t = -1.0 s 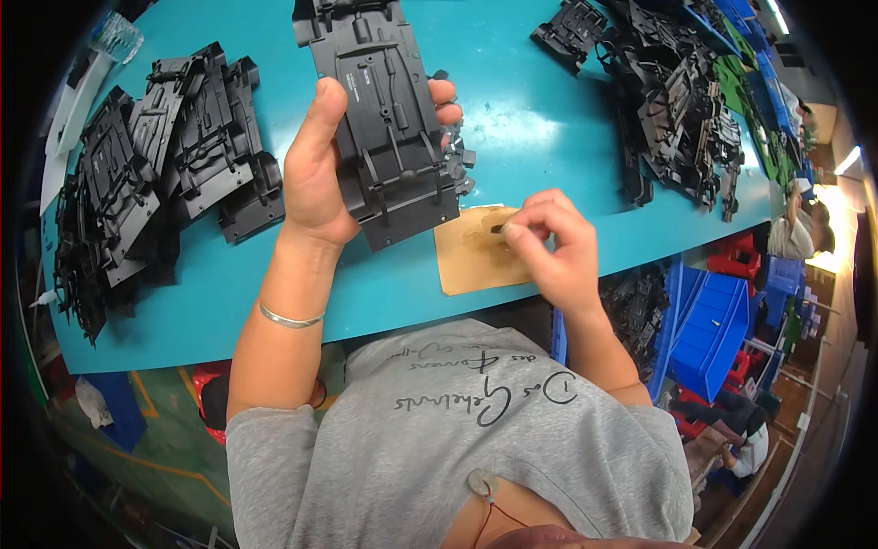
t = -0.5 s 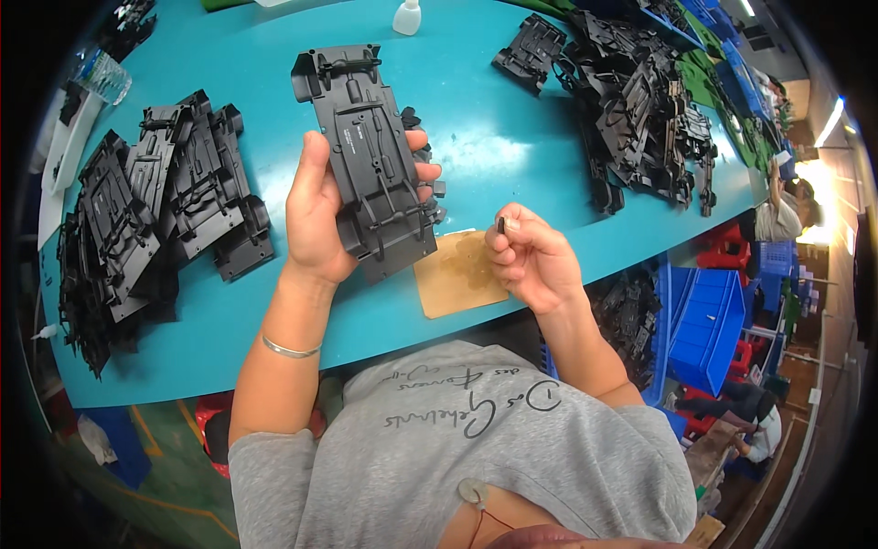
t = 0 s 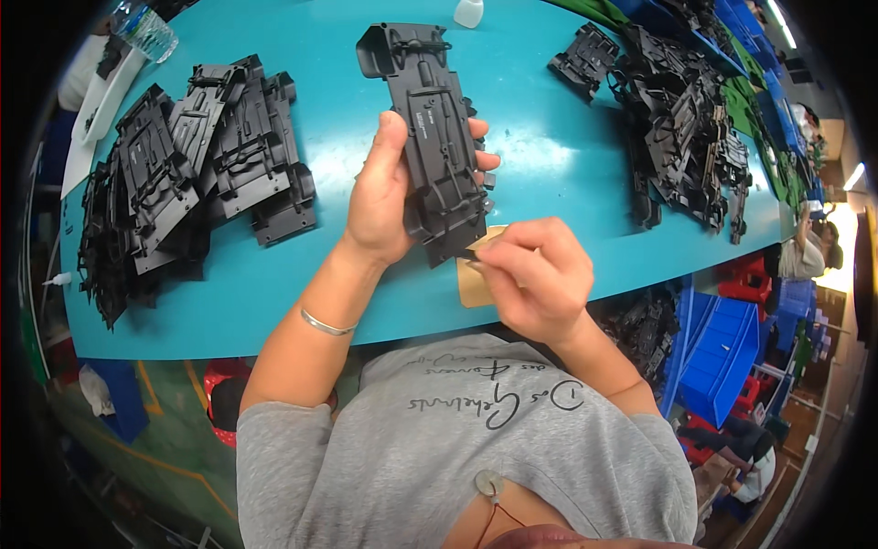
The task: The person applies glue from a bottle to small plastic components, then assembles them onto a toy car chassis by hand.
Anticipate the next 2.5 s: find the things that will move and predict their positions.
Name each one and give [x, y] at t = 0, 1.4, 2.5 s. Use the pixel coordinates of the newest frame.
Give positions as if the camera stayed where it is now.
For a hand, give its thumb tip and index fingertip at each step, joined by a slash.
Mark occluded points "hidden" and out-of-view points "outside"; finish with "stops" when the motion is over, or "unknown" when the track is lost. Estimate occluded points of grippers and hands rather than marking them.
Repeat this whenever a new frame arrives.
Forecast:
black toy car chassis: [432, 140] [396, 120] [406, 127]
small black plastic component: hidden [486, 176] [516, 243]
left hand: [377, 104]/[473, 116] [337, 98]/[439, 93] [347, 100]/[447, 99]
right hand: [483, 256]/[487, 248] [498, 183]/[499, 169] [515, 245]/[516, 237]

